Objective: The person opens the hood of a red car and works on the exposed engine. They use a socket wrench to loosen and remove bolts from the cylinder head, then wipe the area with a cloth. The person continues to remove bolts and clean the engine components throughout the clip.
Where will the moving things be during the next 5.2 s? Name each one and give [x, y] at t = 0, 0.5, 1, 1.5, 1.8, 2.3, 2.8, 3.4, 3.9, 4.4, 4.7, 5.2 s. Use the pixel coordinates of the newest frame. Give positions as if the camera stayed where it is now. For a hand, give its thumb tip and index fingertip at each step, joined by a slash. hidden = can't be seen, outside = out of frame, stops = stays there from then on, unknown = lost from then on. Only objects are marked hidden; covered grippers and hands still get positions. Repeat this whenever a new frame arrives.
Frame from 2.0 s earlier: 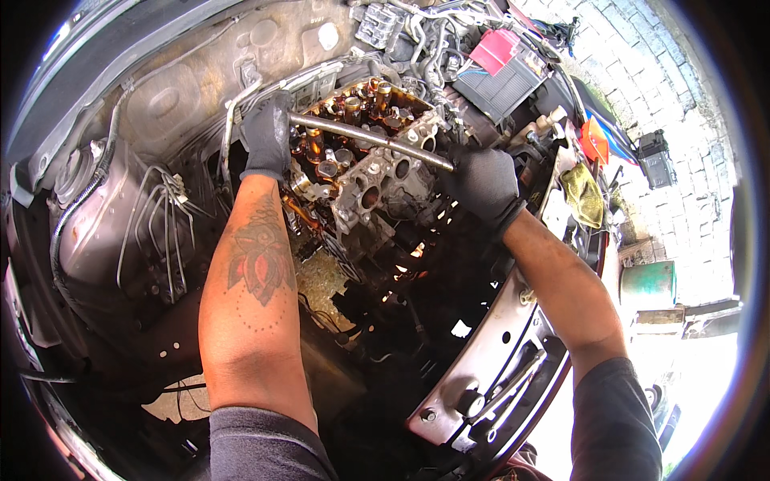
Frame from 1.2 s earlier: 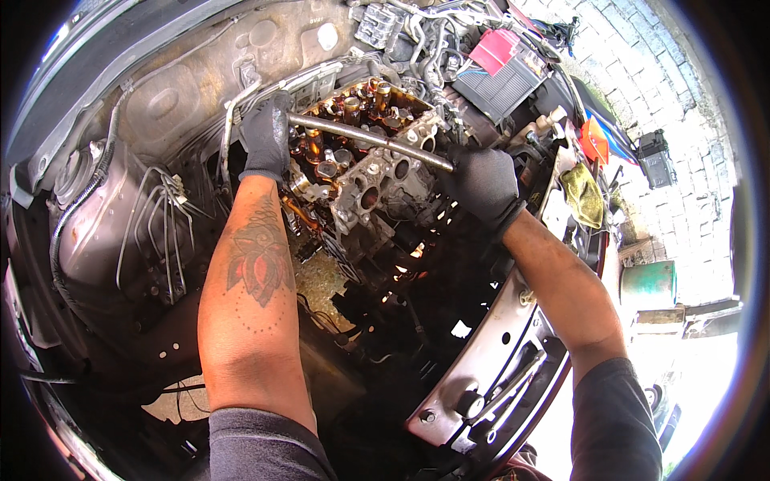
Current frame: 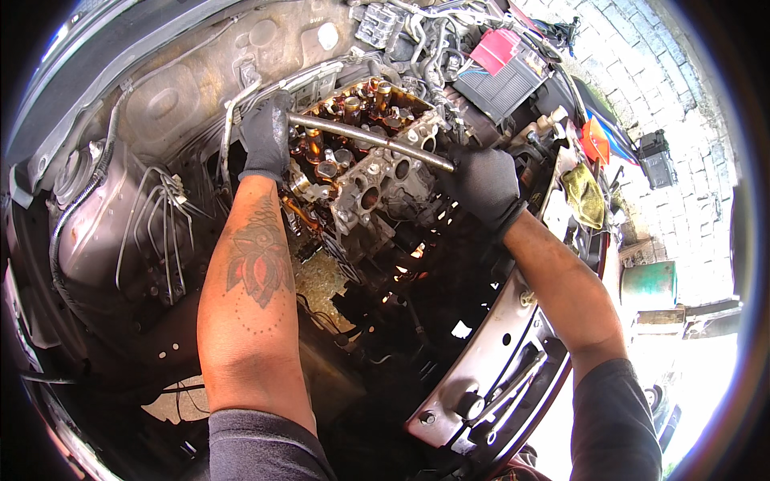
long steel socket wrench (breaker bar): [371, 138] [371, 138] [371, 138] [371, 137] [372, 138] [364, 163] [331, 190] [324, 198] [307, 205] [295, 206] [312, 207] [379, 130]
left hand: [279, 96]/[287, 105] [284, 96]/[287, 110] [280, 95]/[284, 106] [279, 95]/[286, 102] [281, 95]/[287, 102] [280, 97]/[290, 105] [278, 99]/[287, 100] [277, 98]/[288, 107] [270, 102]/[278, 106] [263, 101]/[266, 104] [274, 97]/[281, 102] [272, 93]/[286, 102]
right hand: [445, 169]/[455, 166] [445, 171]/[457, 166] [446, 169]/[457, 166] [446, 170]/[456, 167] [447, 169]/[457, 167] [421, 236]/[430, 224] [355, 260]/[369, 289] [350, 281]/[355, 290] [328, 285]/[341, 289] [318, 307]/[308, 282] [332, 283]/[342, 290] [474, 162]/[482, 167]

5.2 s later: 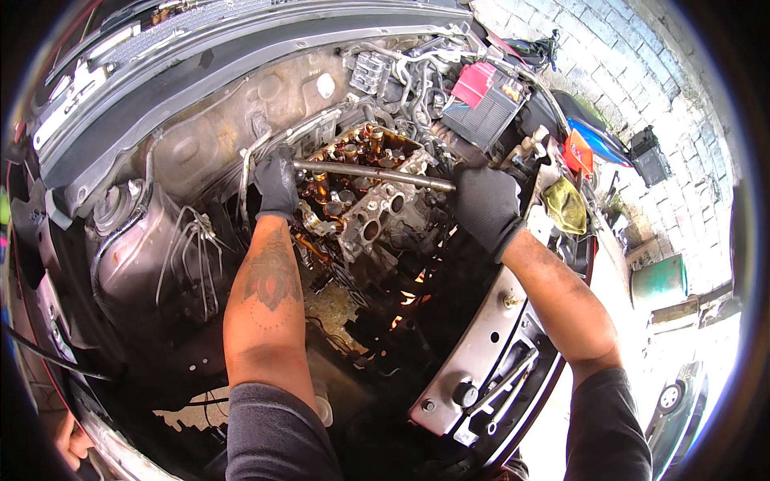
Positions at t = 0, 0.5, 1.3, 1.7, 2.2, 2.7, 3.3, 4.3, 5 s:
long steel socket wrench (breaker bar): [374, 173] [368, 172] [356, 191] [353, 192] [365, 171] [365, 167] [364, 162] [358, 156] [358, 155]
left hand: [281, 144]/[293, 151] [279, 148]/[288, 155] [264, 157]/[271, 160] [260, 152]/[265, 154] [276, 145]/[282, 152] [276, 146]/[283, 151] [270, 145]/[276, 151] [275, 157]/[268, 156] [267, 150]/[273, 155]
right hand: [457, 193]/[464, 196] [447, 187]/[451, 185] [438, 211]/[441, 205] [432, 214]/[435, 209] [442, 187]/[443, 186] [439, 179]/[442, 177] [439, 173]/[437, 166] [432, 156]/[431, 152] [429, 150]/[427, 148]

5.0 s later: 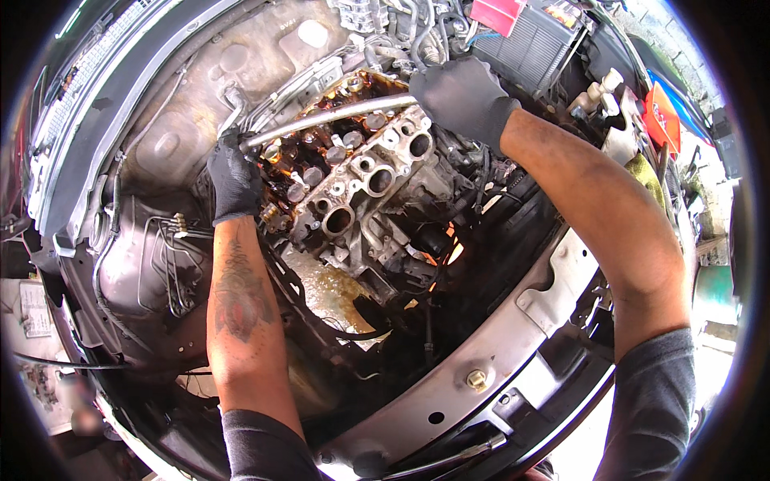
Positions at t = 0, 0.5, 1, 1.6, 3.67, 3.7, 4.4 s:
long steel socket wrench (breaker bar): [334, 114] [329, 111] [326, 105] [317, 103] [311, 194] [310, 198] [259, 254]
left hand: [233, 128]/[246, 129] [239, 144]/[233, 135] [237, 147]/[232, 137] [244, 151]/[233, 143] [218, 141]/[241, 141] [220, 141]/[243, 142] [246, 150]/[256, 148]
right hand: [432, 96]/[430, 93] [423, 85]/[422, 81] [407, 74]/[408, 69] [395, 67]/[391, 58] [391, 250]/[407, 235] [390, 264]/[405, 251] [280, 360]/[286, 355]

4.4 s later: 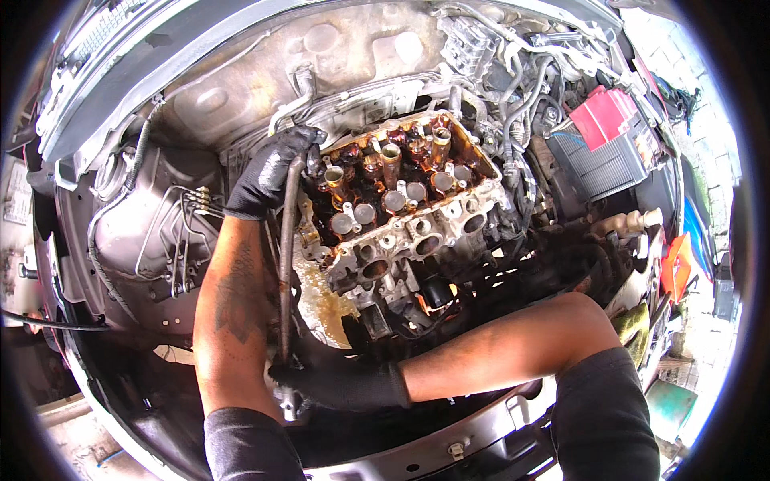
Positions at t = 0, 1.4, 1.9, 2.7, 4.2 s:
long steel socket wrench (breaker bar): [286, 265] [411, 205] [412, 184] [400, 138] [376, 238]
left hand: [307, 148]/[316, 146] [335, 114]/[349, 126] [322, 109]/[335, 129] [292, 126]/[309, 129] [295, 137]/[311, 141]
right hand: [275, 371]/[278, 364] [480, 294]/[488, 279] [497, 251]/[498, 237] [503, 142]/[487, 121] [448, 352]/[457, 331]

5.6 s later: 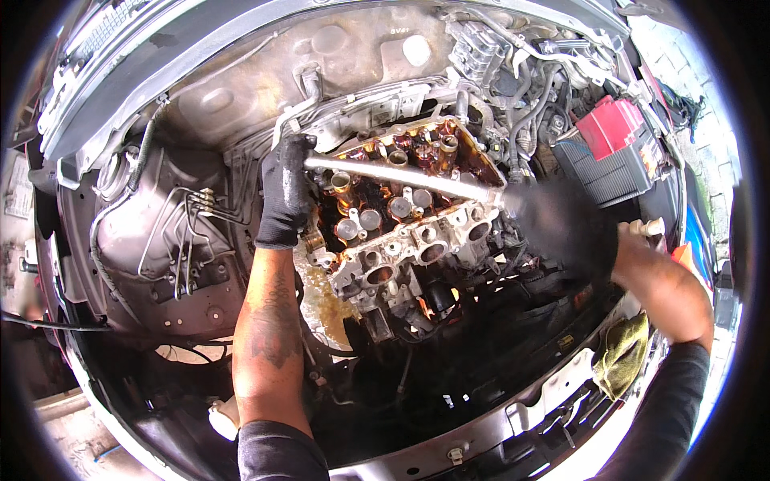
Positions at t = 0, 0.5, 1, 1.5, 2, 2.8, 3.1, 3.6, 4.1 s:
long steel socket wrench (breaker bar): [407, 178] [415, 137] [434, 234] [433, 267] [429, 288] [427, 252] [431, 248] [429, 269] [400, 329]
left hand: [303, 142]/[315, 144] [296, 127]/[313, 140] [292, 160]/[315, 166] [322, 209]/[335, 199] [338, 222]/[336, 212] [309, 182]/[324, 184] [339, 218]/[330, 194] [327, 211]/[338, 209] [332, 241]/[339, 216]
right hand: [521, 207]/[515, 211] [519, 141]/[518, 136] [549, 315]/[555, 299] [543, 353]/[543, 329] [524, 391]/[528, 368] [539, 336]/[524, 312] [562, 322]/[540, 283] [543, 353]/[523, 322] [495, 446]/[468, 434]

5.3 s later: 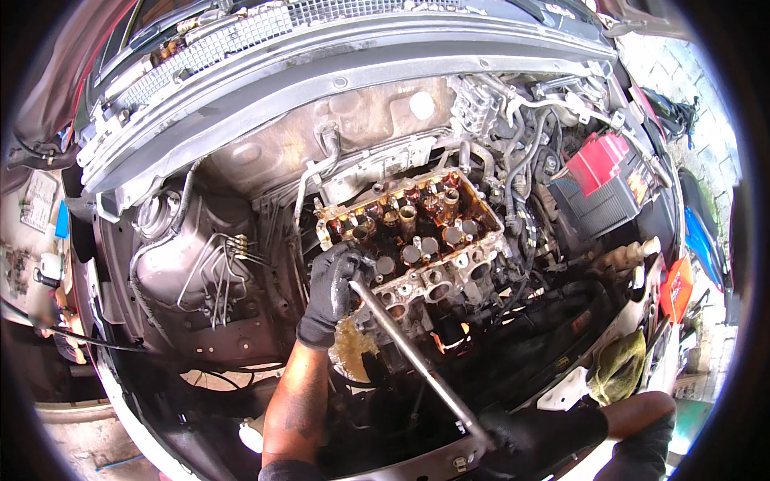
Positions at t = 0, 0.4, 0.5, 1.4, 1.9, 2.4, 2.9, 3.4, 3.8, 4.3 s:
long steel socket wrench (breaker bar): [419, 362] [452, 278] [437, 254] [421, 243] [428, 227] [536, 337] [541, 476] [556, 455] [534, 468] outside
green-handled ratchet with extension: hidden hidden hidden hidden hidden hidden [662, 372] [662, 372] [651, 347] [630, 409]
left hand: [353, 256]/[368, 258] [343, 254]/[352, 251] [340, 252]/[348, 246] [322, 239]/[340, 236] [301, 223]/[314, 223] [290, 245]/[306, 241] outside/[422, 479] [444, 468]/[431, 455] [438, 468]/[436, 447] [253, 453]/[251, 432]
right hand: [483, 462]/[471, 433] [550, 290]/[536, 274] [536, 245]/[522, 234] [515, 248]/[516, 234] [501, 233]/[498, 209] [565, 342]/[567, 329] [589, 405]/[591, 393] [621, 386]/[621, 376] [615, 360]/[619, 345] [645, 381]/[644, 368]

